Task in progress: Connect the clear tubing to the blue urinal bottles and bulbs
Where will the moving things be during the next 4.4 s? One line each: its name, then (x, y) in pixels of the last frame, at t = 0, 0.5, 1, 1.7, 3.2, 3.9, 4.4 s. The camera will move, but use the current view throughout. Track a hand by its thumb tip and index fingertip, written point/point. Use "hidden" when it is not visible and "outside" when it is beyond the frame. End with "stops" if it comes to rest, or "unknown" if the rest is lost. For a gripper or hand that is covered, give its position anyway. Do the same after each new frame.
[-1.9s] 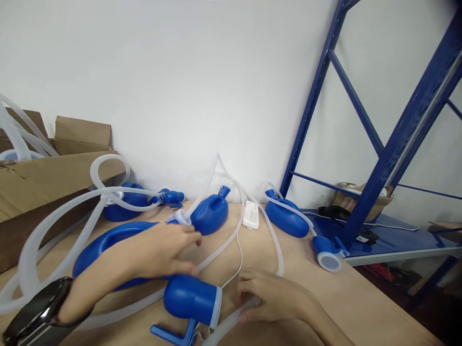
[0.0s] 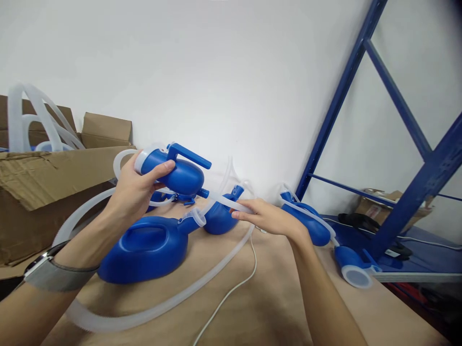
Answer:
blue bulb with handle: (177, 173) (178, 176) (173, 175) (183, 179) (188, 183) (191, 188) (190, 187)
clear corrugated tube: (232, 204) (230, 202) (234, 195) (306, 219) (246, 204) (296, 275) (291, 251)
left hand: (175, 162)/(163, 151) (176, 173)/(159, 149) (171, 179)/(154, 150) (180, 169)/(171, 160) (186, 181)/(171, 164) (189, 185)/(178, 171) (189, 185)/(178, 169)
right hand: (230, 211)/(235, 218) (235, 205)/(237, 219) (230, 203)/(229, 190) (232, 202)/(234, 196) (246, 189)/(238, 203) (247, 190)/(239, 193) (251, 307)/(238, 269)

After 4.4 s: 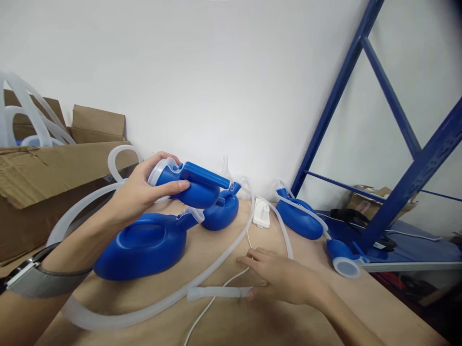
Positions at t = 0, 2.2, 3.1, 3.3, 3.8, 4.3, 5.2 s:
blue bulb with handle: (189, 185) (193, 188) (191, 198) (195, 202) (195, 206) (168, 171) (181, 179)
clear corrugated tube: (287, 245) (246, 196) (247, 199) (249, 200) (246, 206) (263, 177) (300, 199)
left hand: (188, 183)/(176, 166) (159, 160)/(180, 164) (192, 202)/(171, 177) (196, 207)/(171, 181) (195, 219)/(185, 189) (170, 171)/(148, 150) (180, 180)/(162, 159)
right hand: (249, 299)/(236, 264) (238, 202)/(238, 194) (241, 205)/(240, 194) (242, 207)/(239, 194) (236, 210)/(227, 190) (257, 202)/(254, 221) (249, 185)/(231, 192)

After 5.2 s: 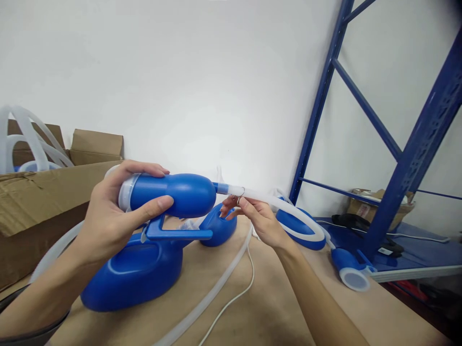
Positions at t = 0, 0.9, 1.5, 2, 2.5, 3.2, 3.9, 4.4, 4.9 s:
blue bulb with handle: (173, 195) (178, 201) (183, 204) (179, 204) (174, 203) (180, 206) (180, 207) (184, 208) (177, 205)
clear corrugated tube: (289, 209) (290, 216) (288, 212) (292, 224) (296, 235) (297, 242) (297, 241) (297, 240) (229, 208)
left hand: (171, 196)/(155, 176) (179, 201)/(162, 181) (185, 203)/(167, 184) unknown
right hand: (239, 197)/(224, 205) (227, 204)/(218, 217) (222, 203)/(221, 226) (238, 238)/(221, 231) (217, 212)/(219, 194) (221, 213)/(216, 199) (220, 211)/(226, 211) (223, 212)/(227, 213) (228, 213)/(220, 202)

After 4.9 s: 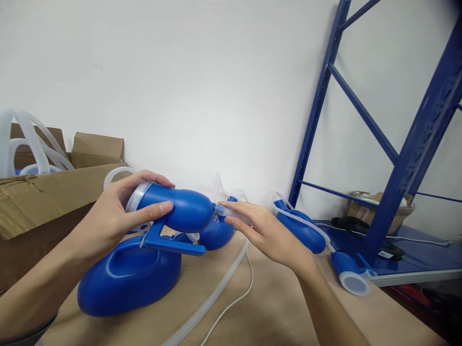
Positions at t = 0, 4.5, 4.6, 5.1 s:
blue bulb with handle: (175, 208) (178, 192) (177, 190) (180, 194)
clear corrugated tube: (227, 210) (269, 184) (271, 185) (267, 183)
left hand: (174, 199)/(164, 187) (172, 202)/(160, 180) (171, 200)/(155, 181) (175, 195)/(170, 198)
right hand: (226, 215)/(218, 205) (255, 209)/(253, 204) (239, 216)/(238, 207) (205, 235)/(205, 222)

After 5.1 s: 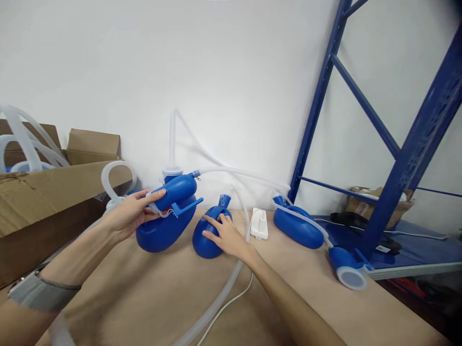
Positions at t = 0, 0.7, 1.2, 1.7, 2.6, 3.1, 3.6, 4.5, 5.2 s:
blue bulb with handle: (175, 191) (209, 196) (215, 198) (184, 244) (184, 244) (184, 244) (184, 244) (202, 227) (212, 224)
clear corrugated tube: (263, 179) (263, 189) (255, 182) (234, 177) stops
blue urinal bottle: (211, 233) (230, 254) (221, 267) (224, 272) (217, 256) (209, 253) (232, 216) stops
long clear corrugated tube: (206, 315) (206, 315) (206, 315) (206, 315) (206, 315) (198, 339) (210, 262) (207, 241) (196, 234)
left hand: (170, 192)/(166, 194) (206, 187)/(202, 196) (208, 202)/(201, 195) (112, 216)/(98, 216) outside/(161, 313) (164, 340)/(190, 323) (123, 271)/(165, 252) (205, 245)/(203, 228) (220, 230)/(212, 219)
right hand: (202, 232)/(202, 218) (226, 257)/(227, 244) (221, 280)/(217, 250) (222, 283)/(218, 260) (221, 268)/(220, 241) (231, 319)/(216, 263) (257, 250)/(249, 236) (251, 262)/(250, 229) (244, 328)/(228, 264)

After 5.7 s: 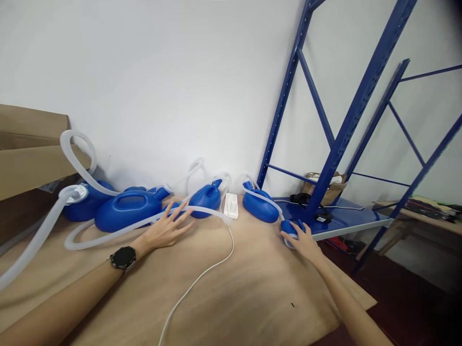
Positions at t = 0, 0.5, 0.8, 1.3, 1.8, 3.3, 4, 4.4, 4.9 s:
blue bulb with handle: (290, 231) (230, 259) (171, 264) (143, 257) (144, 256) (163, 233) (157, 247) (173, 227) (149, 255)
clear corrugated tube: (267, 200) (271, 220) (265, 222) (251, 216) (255, 214) (258, 214) (255, 214) (260, 217) (251, 216)
translucent round cap: (289, 241) (218, 274) (152, 272) (133, 271) (116, 270) (96, 259) (82, 259) stops
white plastic ring: hidden hidden hidden hidden hidden (139, 236) (128, 254) (116, 242) (104, 250)
left hand: (178, 231)/(193, 221) (165, 229)/(177, 212) (156, 240)/(169, 227) (141, 254)/(147, 240) (134, 242)/(142, 242) (106, 238)/(109, 222) (143, 264)/(133, 273) (133, 246)/(124, 254) (143, 275)/(143, 237)
right hand: (284, 230)/(291, 223) (234, 271)/(235, 266) (171, 269)/(176, 256) (131, 256)/(142, 240) (139, 231)/(141, 234) (151, 230)/(171, 227) (144, 252)/(158, 242) (169, 228)/(173, 224) (143, 261)/(128, 249)

